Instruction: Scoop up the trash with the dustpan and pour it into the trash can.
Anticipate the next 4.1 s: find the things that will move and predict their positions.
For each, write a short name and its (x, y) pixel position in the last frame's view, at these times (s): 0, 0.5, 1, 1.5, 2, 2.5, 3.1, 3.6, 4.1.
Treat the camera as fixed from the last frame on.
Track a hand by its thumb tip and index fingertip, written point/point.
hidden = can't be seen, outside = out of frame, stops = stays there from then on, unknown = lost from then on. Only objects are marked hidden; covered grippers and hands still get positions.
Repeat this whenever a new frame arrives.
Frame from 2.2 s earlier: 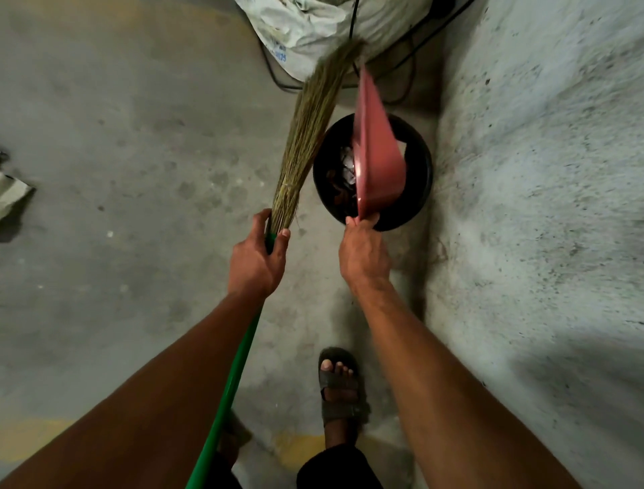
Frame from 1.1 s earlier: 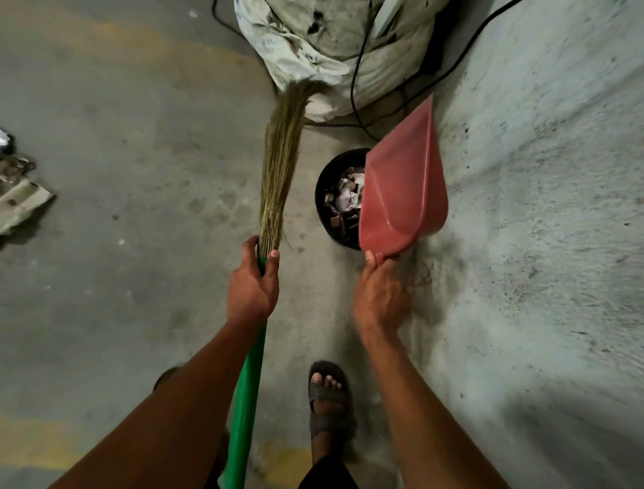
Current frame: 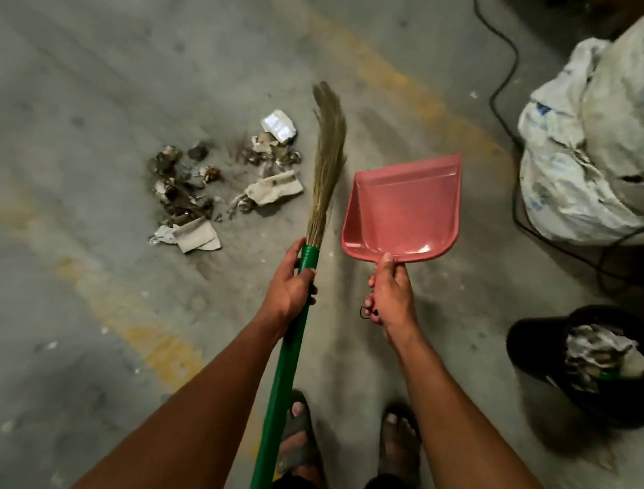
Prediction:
grass broom with green handle: (311, 247) (318, 176) (299, 184) (304, 200) (268, 267) (244, 268) (175, 311) (221, 282) (221, 321)
red plastic dustpan: (404, 212) (382, 133) (356, 131) (352, 146) (336, 171) (297, 204) (259, 210) (268, 207) (277, 227)
pile of paper and cardboard trash: (221, 187) (221, 187) (221, 187) (207, 186) (197, 196) (173, 209) (161, 215) (196, 192) (213, 184)
left hand: (309, 272)/(303, 237) (322, 193)/(304, 174) (308, 194)/(290, 190) (313, 216)/(293, 202) (273, 277)/(257, 265) (254, 281)/(243, 276) (177, 318)/(195, 315) (222, 290)/(233, 284) (222, 324)/(226, 322)
right hand: (389, 255)/(375, 271) (375, 171)/(363, 189) (363, 165)/(355, 181) (359, 180)/(350, 199) (344, 202)/(336, 221) (311, 236)/(309, 258) (277, 239)/(278, 260) (285, 233)/(287, 253) (294, 253)/(297, 275)

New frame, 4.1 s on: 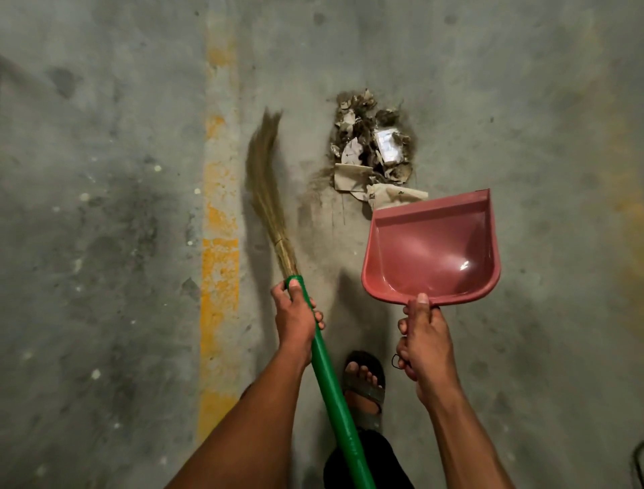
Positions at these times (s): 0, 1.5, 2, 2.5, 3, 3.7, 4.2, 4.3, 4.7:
grass broom with green handle: (293, 277) (329, 181) (329, 138) (326, 123) (353, 157) (343, 161) (369, 217) (372, 231) (397, 324)
red plastic dustpan: (432, 252) (399, 251) (396, 234) (393, 205) (385, 181) (410, 201) (454, 260) (460, 280) (509, 399)
pile of paper and cardboard trash: (370, 153) (370, 153) (370, 153) (374, 154) (388, 179) (406, 191) (445, 247) (452, 263) (504, 367)
left hand: (293, 281)/(295, 281) (335, 185)/(328, 186) (330, 137)/(329, 144) (328, 121)/(322, 131) (334, 171)/(332, 169) (342, 165)/(337, 161) (371, 221)/(363, 218) (372, 237)/(366, 232) (399, 333)/(391, 317)
right hand: (425, 292)/(405, 311) (405, 276)/(392, 293) (411, 256)/(398, 272) (410, 216)/(401, 231) (406, 191)/(399, 206) (423, 235)/(413, 247) (466, 309)/(452, 321) (471, 330)/(454, 343) (508, 467)/(484, 473)

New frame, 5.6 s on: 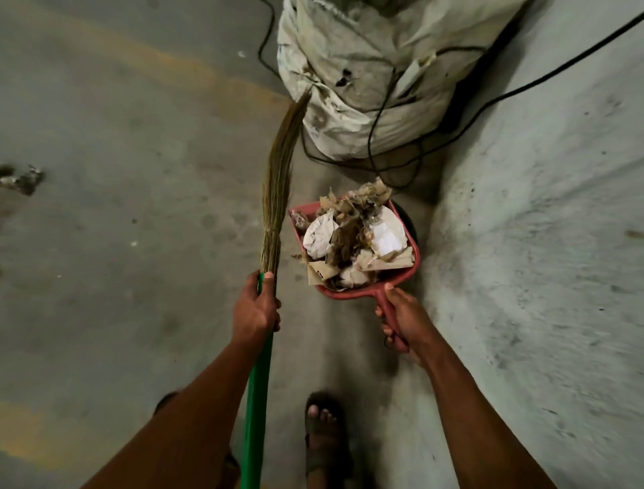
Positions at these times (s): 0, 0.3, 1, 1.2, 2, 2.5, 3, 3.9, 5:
grass broom with green handle: (269, 268) (297, 269) (313, 267) (314, 268) (322, 269) (317, 271) (317, 274) (319, 276) (310, 280)
red plastic dustpan: (357, 250) (372, 272) (381, 272) (395, 275) (410, 237) (460, 217) (389, 213) (379, 224) (374, 228)
pile of paper and cardboard trash: (351, 237) (372, 254) (382, 236) (383, 239) (354, 256) stops
left hand: (268, 273)/(262, 269) (297, 274)/(289, 269) (313, 271)/(306, 268) (314, 272)/(308, 268) (325, 273)/(316, 272) (321, 276)/(312, 273) (322, 279)/(315, 279) (323, 279)/(315, 273) (313, 283)/(305, 281)
right hand: (387, 285)/(375, 297) (404, 292)/(391, 306) (428, 260)/(412, 268) (441, 257)/(427, 259) (419, 264)/(421, 265) (461, 254)/(476, 257) (388, 261)/(396, 257) (365, 287)/(377, 281) (358, 289)/(374, 280)

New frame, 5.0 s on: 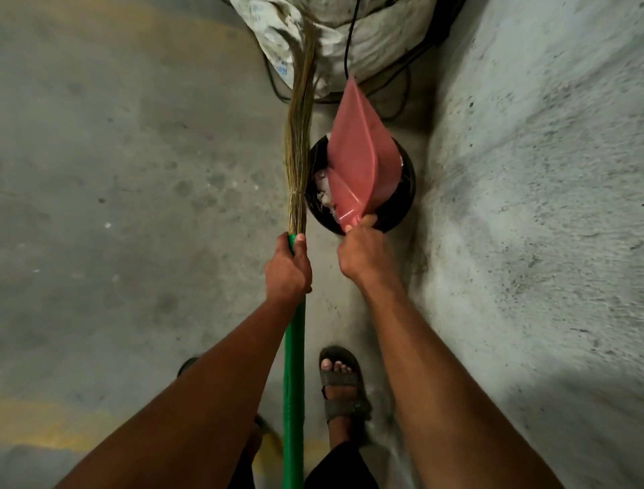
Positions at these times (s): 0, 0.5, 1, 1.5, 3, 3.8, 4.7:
grass broom with green handle: (297, 232) (293, 236) (296, 233) (298, 236) (168, 234) (241, 232) (54, 248)
red plastic dustpan: (360, 159) (381, 169) (439, 143) (405, 163) (199, 138) (269, 83) (140, 99)
left hand: (300, 235)/(292, 234) (296, 238)/(289, 237) (298, 236)/(292, 237) (302, 239)/(298, 241) (164, 240)/(177, 239) (238, 258)/(234, 232) (78, 265)/(43, 255)
right hand: (350, 232)/(368, 221) (365, 241)/(378, 233) (395, 226)/(404, 231) (371, 235)/(389, 229) (191, 212)/(206, 219) (263, 164)/(286, 171) (156, 171)/(177, 178)

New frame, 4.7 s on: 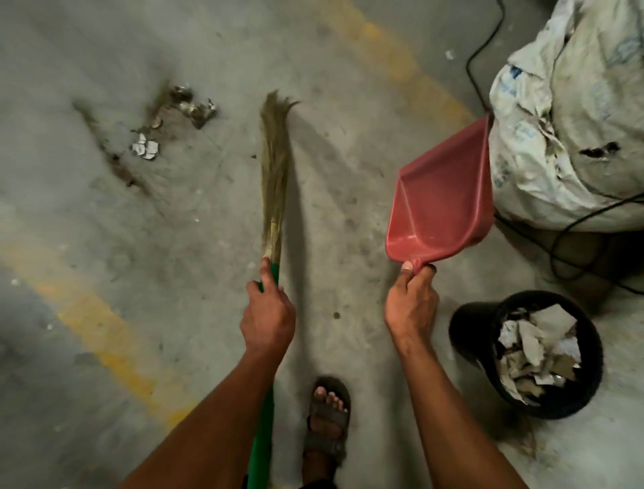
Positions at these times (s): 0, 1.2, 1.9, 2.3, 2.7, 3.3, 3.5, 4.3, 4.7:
grass broom with green handle: (272, 257) (112, 210) (130, 210) (99, 232) (175, 240) (177, 264) (194, 253) (230, 171) (204, 190)
red plastic dustpan: (443, 200) (191, 175) (169, 142) (174, 147) (172, 144) (207, 151) (214, 153) (270, 109) (258, 133)
left hand: (281, 285)/(260, 258) (121, 223)/(110, 217) (127, 220)/(134, 218) (99, 239)/(104, 235) (177, 251)/(184, 252) (184, 274)/(185, 274) (197, 262)/(203, 263) (228, 175)/(224, 171) (204, 198)/(197, 189)
right hand: (413, 264)/(415, 271) (191, 227)/(191, 250) (186, 182)/(190, 203) (188, 185)/(195, 209) (186, 182)/(193, 205) (215, 188)/(220, 211) (220, 189)/(225, 211) (269, 153)/(279, 169) (257, 171)/(264, 190)

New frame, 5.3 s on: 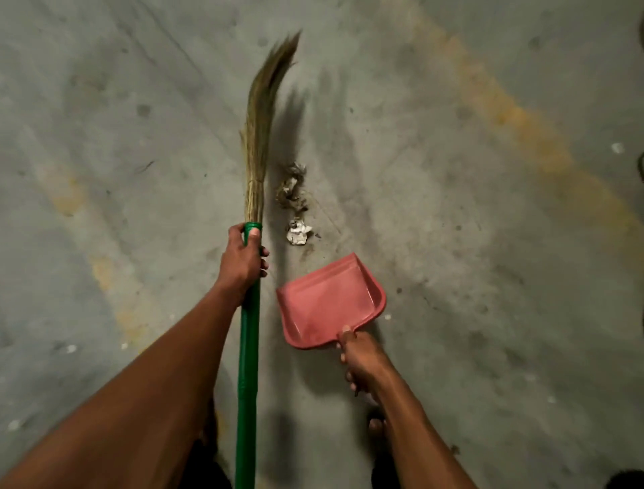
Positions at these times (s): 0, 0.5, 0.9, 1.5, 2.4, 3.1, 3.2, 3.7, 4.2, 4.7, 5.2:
grass broom with green handle: (254, 222) (225, 203) (228, 185) (280, 237) (230, 258) (322, 310) (324, 325) (284, 274) (343, 342) (329, 313) (385, 388)
red plastic dustpan: (330, 302) (302, 300) (308, 293) (318, 291) (340, 327) (351, 320) (355, 324) (368, 342) (371, 346) (389, 372) (396, 384)
small clump of paper scraps and dirt: (295, 205) (295, 205) (295, 205) (309, 250) (339, 325) (348, 324) (347, 334) (364, 340) (360, 351) (384, 366) (383, 375)
left hand: (254, 229)/(253, 228) (226, 206)/(223, 208) (227, 190)/(223, 181) (238, 265)/(243, 249) (222, 271)/(223, 256) (259, 340)/(267, 324) (261, 352)/(271, 335) (254, 301)/(257, 289) (274, 365)/(285, 347) (280, 341)/(284, 322) (303, 412)/(316, 392)
right hand: (347, 324)/(340, 348) (309, 329)/(297, 346) (322, 323)/(313, 343) (338, 319)/(331, 337) (366, 359)/(358, 370) (376, 350)/(368, 365) (379, 359)/(369, 374) (396, 378)/(385, 385) (396, 384)/(386, 396) (417, 414)/(404, 431) (407, 440)/(394, 443)

